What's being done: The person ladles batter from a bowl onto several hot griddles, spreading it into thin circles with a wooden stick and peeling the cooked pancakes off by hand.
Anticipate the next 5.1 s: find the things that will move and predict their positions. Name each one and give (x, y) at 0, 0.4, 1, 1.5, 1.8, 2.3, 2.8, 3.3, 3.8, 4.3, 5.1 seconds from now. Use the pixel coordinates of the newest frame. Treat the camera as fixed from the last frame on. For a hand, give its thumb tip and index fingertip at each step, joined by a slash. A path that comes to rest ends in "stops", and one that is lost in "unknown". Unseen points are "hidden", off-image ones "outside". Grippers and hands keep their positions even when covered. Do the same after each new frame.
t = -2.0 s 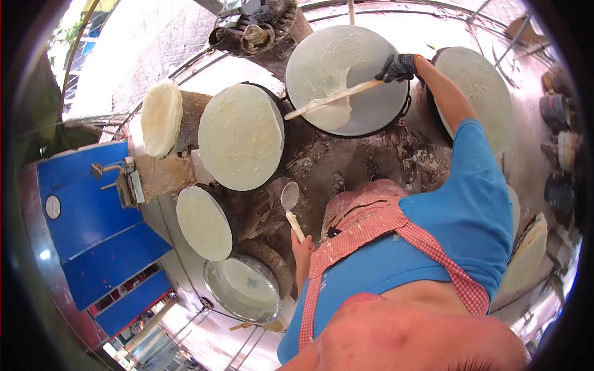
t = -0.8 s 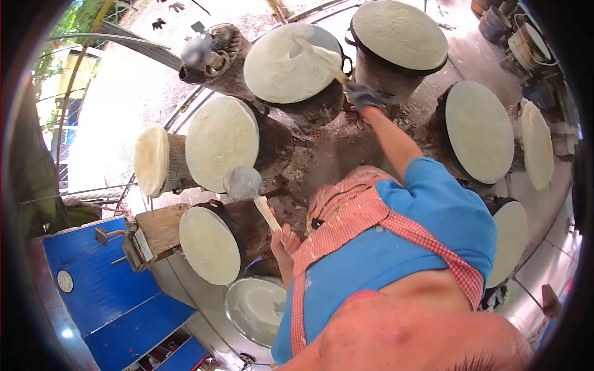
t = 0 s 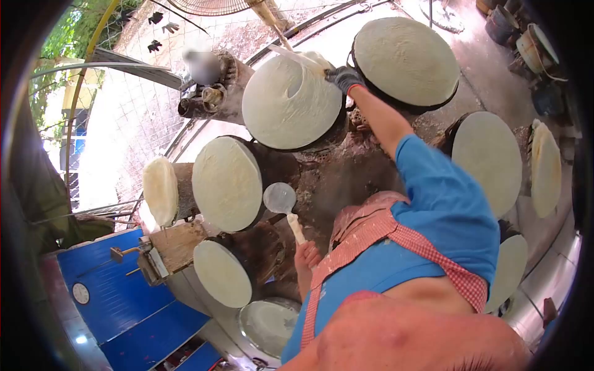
metal ladle with pale handle: (292, 221) (279, 230) (272, 215) (280, 153) (288, 198) (339, 204) (381, 192) (374, 185) (358, 158) (385, 150) (453, 179)
long flat wooden spreader stick: (302, 59) (339, 72) (302, 102) (331, 125) (315, 150) (437, 145) (442, 157) (389, 107) (396, 59) hidden hidden
thin round pancake: (406, 61) (406, 61) (406, 61) (406, 61) (406, 61) (406, 61) (406, 61) (406, 61) (406, 60) (488, 15) (547, 164)
left hand: (305, 244)/(302, 230) (290, 246)/(291, 238) (274, 223)/(274, 212) (291, 152)/(283, 153) (292, 200)/(292, 196) (336, 211)/(345, 203) (375, 196)/(389, 194) (369, 191)/(376, 188) (357, 168)/(360, 164) (376, 163)/(366, 170) (445, 188)/(454, 184)
right hand: (331, 79)/(337, 79) (344, 115)/(344, 109) (345, 101)/(347, 91) (362, 142)/(358, 133) (370, 182)/(365, 170) (446, 184)/(451, 174) (464, 200)/(471, 187) (437, 111)/(432, 98) (427, 45)/(428, 42) (538, 54)/(537, 56) (543, 214)/(540, 216)

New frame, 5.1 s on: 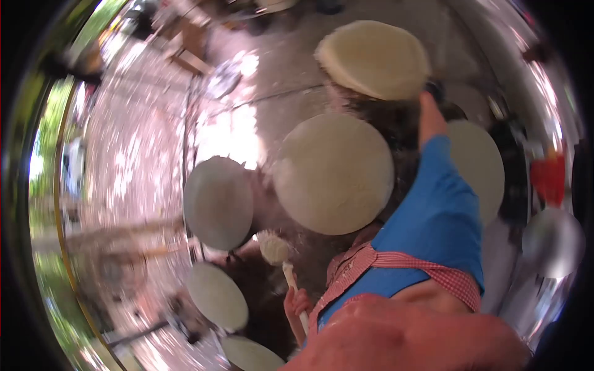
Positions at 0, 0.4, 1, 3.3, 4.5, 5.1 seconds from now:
metal ladle with pale handle: (289, 275) (306, 336) outside outside outside outside
long flat wooden spreader stick: hidden (247, 204) (276, 337) outside outside outside
left hand: (289, 288)/(293, 275) (307, 335)/(303, 329) outside outside outside outside
right hand: (425, 77)/(427, 80) (284, 199)/(283, 192) (283, 322)/(274, 319) outside outside outside

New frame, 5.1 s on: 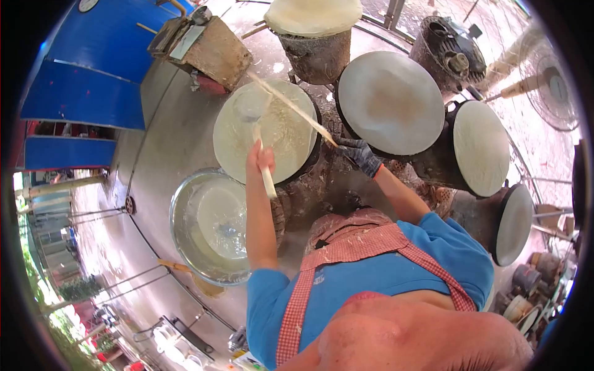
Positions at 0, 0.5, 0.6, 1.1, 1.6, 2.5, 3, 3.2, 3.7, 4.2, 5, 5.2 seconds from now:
metal ladle with pale handle: (257, 137) (243, 245) (241, 259) (221, 243) (215, 231) (198, 295) (262, 252) (336, 209) (382, 88) (357, 81) (330, 149) (332, 151)
long flat wooden spreader stick: (293, 108) (265, 173) (266, 189) (214, 237) (223, 221) (240, 246) (322, 236) (394, 199) (441, 123) (418, 93) (417, 98) (399, 91)
left hand: (258, 141)/(261, 147) (244, 250)/(252, 263) (244, 261)/(250, 269) (222, 241)/(221, 241) (217, 229)/(219, 229) (200, 299)/(200, 299) (258, 251)/(267, 253) (328, 206)/(347, 211) (378, 96)/(379, 74) (359, 101)/(354, 73) (325, 176)/(324, 154) (334, 174)/(327, 149)
right hand: (340, 144)/(335, 143) (320, 179)/(314, 171) (302, 185)/(298, 177) (227, 232)/(227, 223) (239, 226)/(245, 215) (278, 246)/(275, 235) (362, 260)/(365, 250) (419, 247)/(425, 243) (450, 164)/(449, 156) (417, 124)/(421, 122) (433, 135)/(432, 132) (415, 128)/(416, 126)

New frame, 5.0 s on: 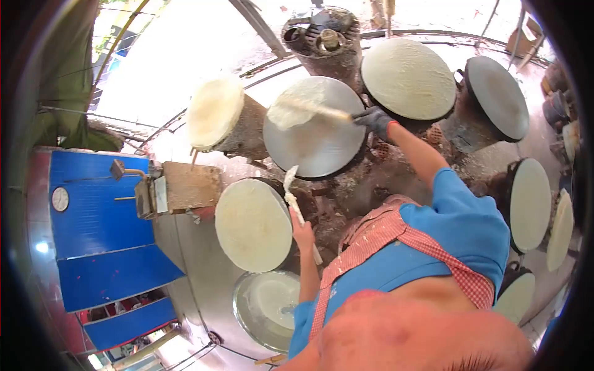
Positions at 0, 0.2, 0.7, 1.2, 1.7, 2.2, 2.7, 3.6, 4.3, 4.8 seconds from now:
metal ladle with pale handle: (296, 206) (296, 207) (315, 231) (320, 242) (328, 253) (334, 267) (324, 283) (323, 284) (340, 247) (341, 249)
long flat wooden spreader stick: (317, 110) (303, 119) (312, 116) (290, 102) (293, 137) (301, 147) (358, 158) (341, 163) (359, 120) (330, 102)
left hand: (308, 227)/(295, 212) (311, 221)/(293, 208) (333, 240)/(317, 235) (341, 250)/(327, 247) (348, 258)/(337, 255) (353, 273)/(342, 272) (333, 295)/(328, 287) (341, 305)/(336, 292) (348, 264)/(349, 254) (353, 265)/(353, 260)
right hand: (353, 122)/(353, 119) (339, 131)/(340, 127) (348, 107)/(348, 108) (327, 95)/(328, 97) (324, 108)/(328, 108) (329, 109)/(327, 110) (402, 184)/(395, 177) (358, 182)/(357, 174) (376, 142)/(373, 138) (354, 122)/(354, 120)

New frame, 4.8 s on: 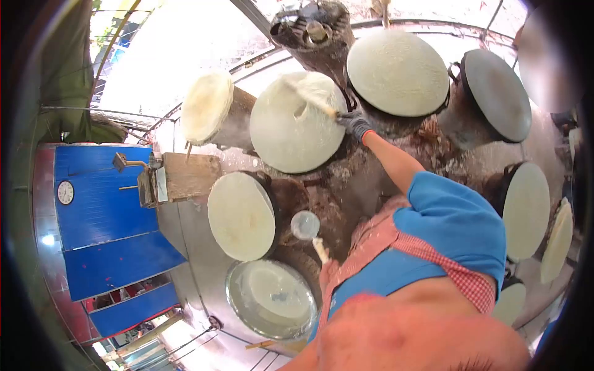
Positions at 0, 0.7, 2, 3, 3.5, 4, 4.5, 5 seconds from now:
metal ladle with pale handle: (316, 244) (294, 242) (305, 258) (301, 311) (284, 288) (277, 273) (272, 287) (281, 308)
long flat wooden spreader stick: (312, 97) (338, 88) (306, 179) (233, 272) (214, 215) (200, 156) (194, 105) (261, 279)
thin round pancake: (241, 216) (241, 216) (241, 216) (241, 216) (180, 163) (203, 105) stops
left hand: (327, 261)/(327, 255) (300, 254)/(300, 242) (309, 262)/(308, 255) (307, 317)/(312, 326) (290, 292)/(297, 299) (284, 279)/(285, 274) (277, 291)/(272, 283) (281, 308)/(281, 308)
right hand: (336, 118)/(337, 115) (351, 105)/(352, 98) (345, 184)/(340, 170) (251, 242)/(247, 237) (151, 152)/(153, 145) (215, 77)/(219, 78) (213, 112)/(220, 103) (264, 270)/(263, 265)

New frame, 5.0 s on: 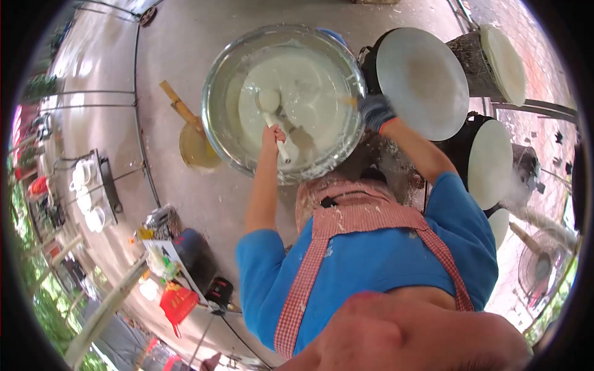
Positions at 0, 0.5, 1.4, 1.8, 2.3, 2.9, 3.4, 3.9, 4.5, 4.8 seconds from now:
metal ladle with pale handle: (274, 125) (288, 106) (238, 188) (312, 185) (452, 274) (462, 314) (475, 310) (477, 276) (476, 277) (476, 283)
long flat wooden spreader stick: (332, 96) (321, 102) (319, 125) (364, 161) (429, 260) (446, 331) (439, 314) (453, 313) (445, 320) (452, 319)
left hand: (276, 125)/(274, 124) (291, 106)/(288, 106) (240, 190)/(239, 197) (303, 194)/(296, 208) (450, 272)/(450, 278) (458, 315)/(462, 313) (472, 308)/(478, 314) (472, 275)/(476, 276) (472, 273)/(479, 275) (470, 286)/(479, 280)
right hand: (358, 107)/(361, 103) (346, 122)/(352, 115) (361, 163)/(362, 148) (385, 214)/(386, 205) (406, 285)/(406, 281) (427, 333)/(429, 334) (431, 311)/(429, 310) (446, 313)/(441, 315) (439, 319)/(437, 316) (443, 323)/(443, 320)

